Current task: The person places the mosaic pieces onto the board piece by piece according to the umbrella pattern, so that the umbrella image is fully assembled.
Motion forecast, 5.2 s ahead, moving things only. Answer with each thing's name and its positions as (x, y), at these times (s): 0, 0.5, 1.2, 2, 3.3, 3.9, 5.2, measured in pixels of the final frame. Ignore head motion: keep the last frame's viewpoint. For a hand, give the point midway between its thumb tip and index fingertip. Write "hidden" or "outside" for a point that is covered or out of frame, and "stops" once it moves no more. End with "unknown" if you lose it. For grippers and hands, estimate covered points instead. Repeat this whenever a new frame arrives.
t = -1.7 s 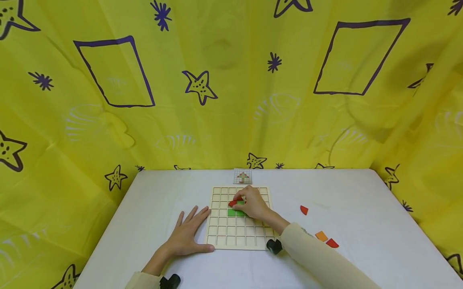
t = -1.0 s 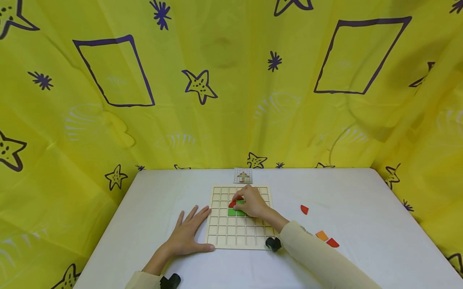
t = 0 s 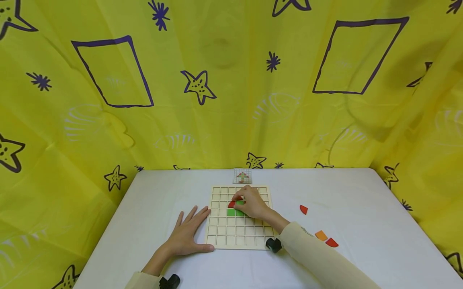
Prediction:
right hand: (236, 205) (236, 205) (237, 202) (265, 204) (306, 225) (307, 227) (322, 229)

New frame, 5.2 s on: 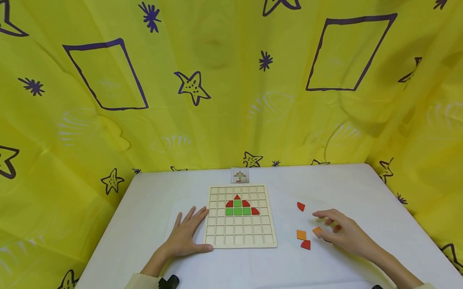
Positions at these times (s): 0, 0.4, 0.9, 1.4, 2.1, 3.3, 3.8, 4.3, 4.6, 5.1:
red quarter-circle tile: (329, 238) (329, 238) (329, 238) (329, 236) (329, 237) (276, 212) (248, 210) (232, 210) (225, 209) (222, 210)
right hand: (319, 225) (328, 233) (332, 239) (332, 241) (333, 241) (280, 217) (251, 214) (234, 212) (227, 213) (223, 213)

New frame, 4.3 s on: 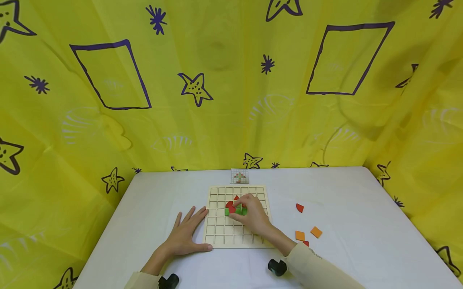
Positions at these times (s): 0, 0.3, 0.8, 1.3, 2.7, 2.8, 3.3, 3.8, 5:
red quarter-circle tile: (232, 210) (226, 209) (222, 210) stops
right hand: (234, 212) (227, 213) (223, 214) (223, 214) (222, 214) (222, 214) (223, 214) (221, 213) (259, 208)

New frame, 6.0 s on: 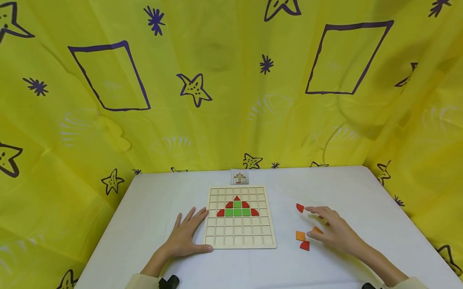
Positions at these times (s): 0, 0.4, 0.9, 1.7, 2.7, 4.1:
orange square tile: (317, 230) (317, 230) (317, 230) (317, 229) (312, 210) (255, 205)
right hand: (310, 222) (314, 228) (321, 233) (322, 233) (317, 212) (260, 207)

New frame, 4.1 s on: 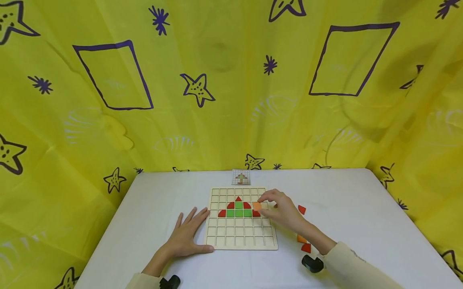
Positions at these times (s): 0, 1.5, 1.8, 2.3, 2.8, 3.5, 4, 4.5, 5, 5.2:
orange square tile: (257, 206) (240, 221) stops
right hand: (261, 208) (243, 222) (243, 223) (244, 223) (245, 221) (277, 225) (298, 235) (309, 240) stops

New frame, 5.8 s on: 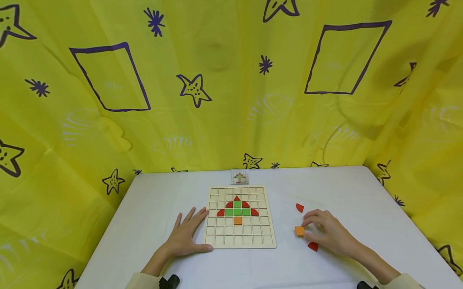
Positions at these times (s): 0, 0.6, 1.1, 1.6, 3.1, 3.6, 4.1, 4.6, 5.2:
orange square tile: (300, 231) (294, 217) (277, 214) (256, 213) (238, 229) stops
right hand: (307, 233) (302, 220) (284, 217) (263, 216) (245, 230) (244, 230) (249, 228) (273, 218) (292, 210)

